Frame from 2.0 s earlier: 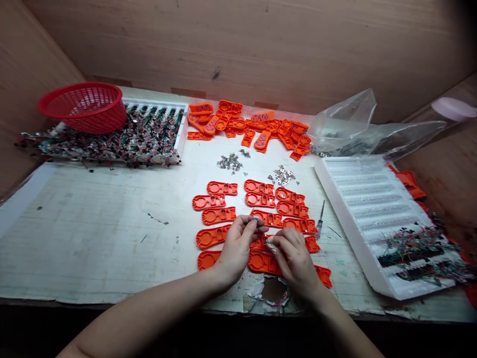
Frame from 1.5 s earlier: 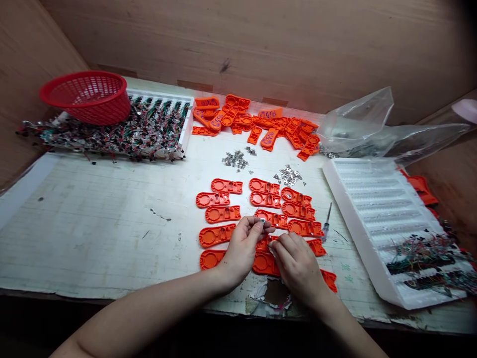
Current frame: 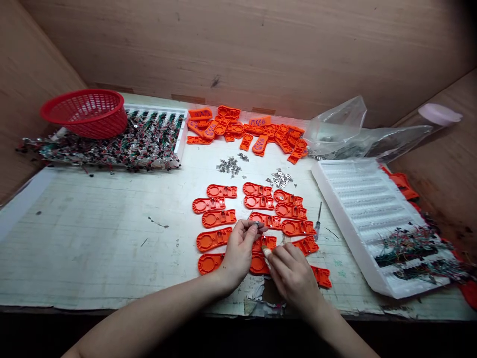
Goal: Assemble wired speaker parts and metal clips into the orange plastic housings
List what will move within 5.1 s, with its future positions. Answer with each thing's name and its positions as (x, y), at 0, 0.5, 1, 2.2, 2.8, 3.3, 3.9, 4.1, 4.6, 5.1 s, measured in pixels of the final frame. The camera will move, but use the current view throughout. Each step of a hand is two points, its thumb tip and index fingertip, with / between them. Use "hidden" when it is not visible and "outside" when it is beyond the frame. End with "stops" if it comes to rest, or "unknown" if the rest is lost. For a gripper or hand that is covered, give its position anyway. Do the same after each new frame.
handful of small metal clips: hidden hidden hidden hidden hidden hidden hidden hidden (281, 165) (267, 166)
small metal clip: (260, 226) (265, 227) (278, 274) (273, 275) (275, 274) (281, 276) hidden hidden hidden hidden
left hand: (260, 223)/(258, 225) (265, 227)/(268, 230) (264, 281)/(268, 264) (265, 275)/(267, 262) (264, 275)/(267, 264) (264, 276)/(267, 264) (263, 272)/(269, 261) (284, 208)/(291, 192) (288, 165)/(287, 163) (267, 158)/(273, 157)
right hand: (269, 258)/(260, 252) (271, 231)/(266, 228) (289, 277)/(283, 277) (279, 279)/(274, 275) (282, 278)/(274, 275) (287, 281)/(277, 276) (299, 289)/(287, 272) (316, 263)/(313, 248) unknown

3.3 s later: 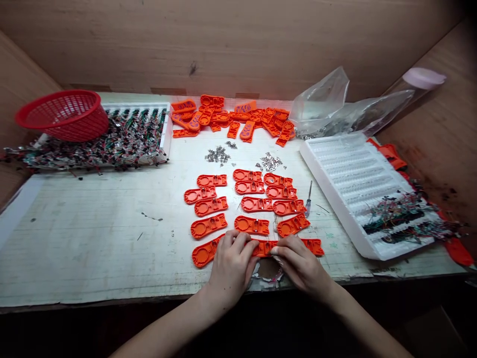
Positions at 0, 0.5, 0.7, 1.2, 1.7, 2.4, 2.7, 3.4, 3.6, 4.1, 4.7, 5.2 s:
handful of small metal clips: hidden hidden hidden (268, 148) (253, 151) (253, 161) (225, 196) (181, 235) (177, 262) (179, 264) stops
small metal clip: hidden hidden hidden hidden hidden hidden hidden (211, 221) (210, 249) (209, 253) stops
left hand: (257, 255)/(259, 244) (255, 252)/(261, 240) (271, 189)/(277, 173) (274, 148)/(273, 146) (252, 143)/(259, 141) (247, 147)/(266, 140) (213, 179)/(237, 165) (177, 221)/(189, 205) (171, 248)/(182, 233) (175, 252)/(186, 236) stops
right hand: (278, 257)/(268, 253) (290, 262)/(277, 248) (305, 237)/(300, 223) unknown

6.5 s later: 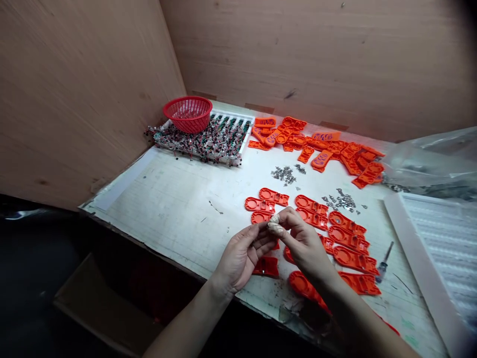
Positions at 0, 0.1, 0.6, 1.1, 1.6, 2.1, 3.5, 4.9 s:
handful of small metal clips: hidden hidden hidden hidden (243, 234) (242, 235) (251, 236) (249, 222)
small metal clip: (268, 226) (264, 226) (266, 233) (268, 239) (267, 241) hidden hidden hidden
left hand: (258, 226)/(268, 222) (262, 227)/(269, 226) (266, 232)/(268, 235) (267, 235)/(270, 241) (233, 219)/(252, 215) (233, 219)/(252, 215) (235, 215)/(263, 213) (241, 208)/(255, 204)
right hand: (273, 225)/(271, 229) (272, 226)/(269, 228) (272, 233)/(270, 236) (277, 237)/(274, 236) (270, 239)/(268, 245) (268, 240)/(268, 248) (261, 237)/(258, 237) (275, 219)/(276, 224)

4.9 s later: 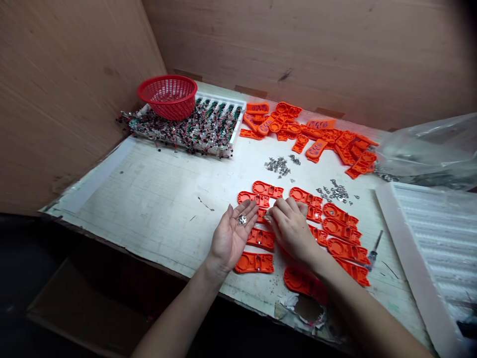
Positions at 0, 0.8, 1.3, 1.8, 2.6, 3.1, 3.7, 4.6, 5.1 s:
handful of small metal clips: (242, 220) (242, 221) (242, 221) (242, 221) (242, 222) (241, 220) (243, 221) (250, 225) (251, 226)
left hand: (232, 205)/(248, 200) (234, 207)/(249, 201) (233, 207)/(248, 201) (233, 207)/(248, 202) (234, 208)/(249, 202) (234, 208)/(249, 201) (235, 207)/(250, 201) (231, 205)/(259, 201) (238, 207)/(264, 203)
right hand: (269, 215)/(270, 220) (267, 220)/(266, 229) (273, 216)/(270, 221) (268, 216)/(270, 225) (273, 222)/(271, 223) (268, 218)/(267, 226) (269, 220)/(265, 226) (260, 224)/(256, 224) (264, 219)/(262, 223)

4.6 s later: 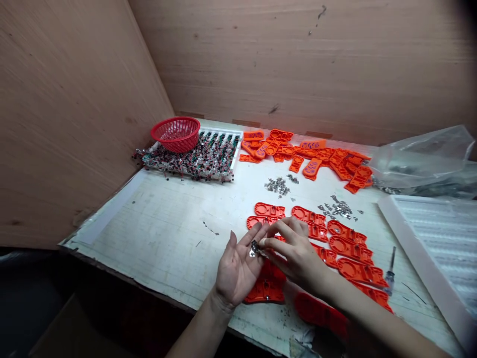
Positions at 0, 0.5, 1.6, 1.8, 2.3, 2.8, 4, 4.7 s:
handful of small metal clips: (254, 249) (256, 250) (242, 231) (243, 231) (242, 232) (251, 236) hidden hidden
small metal clip: hidden hidden hidden hidden hidden hidden (267, 230) (277, 226)
left hand: (235, 229)/(261, 223) (242, 231)/(266, 225) (238, 221)/(247, 213) (238, 221)/(247, 214) (238, 221)/(248, 215) (240, 220)/(257, 214) (263, 231)/(270, 229) (282, 227)/(282, 232)
right hand: (264, 247)/(260, 247) (268, 242)/(267, 246) (268, 226)/(268, 232) (276, 224)/(273, 226) (267, 228)/(271, 235) (261, 233)/(255, 230) (272, 227)/(273, 234) (282, 227)/(282, 230)

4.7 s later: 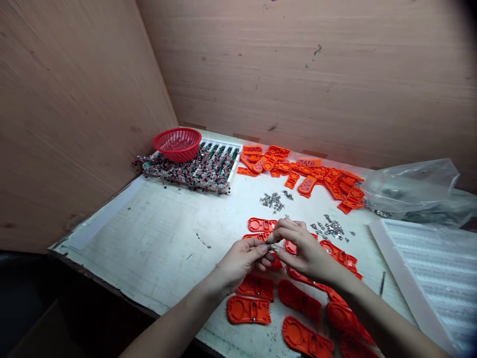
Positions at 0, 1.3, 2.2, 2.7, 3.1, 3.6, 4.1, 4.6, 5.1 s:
small metal clip: (269, 245) hidden (266, 222) (269, 224) hidden hidden hidden hidden hidden
left hand: (273, 248)/(273, 252) (251, 217)/(256, 216) (252, 217)/(257, 216) (252, 216)/(257, 216) (359, 211)/(353, 211) (258, 225)/(260, 219) stops
right hand: (274, 246)/(274, 250) (269, 226)/(268, 233) (269, 223)/(269, 229) (272, 226)/(272, 231) unknown

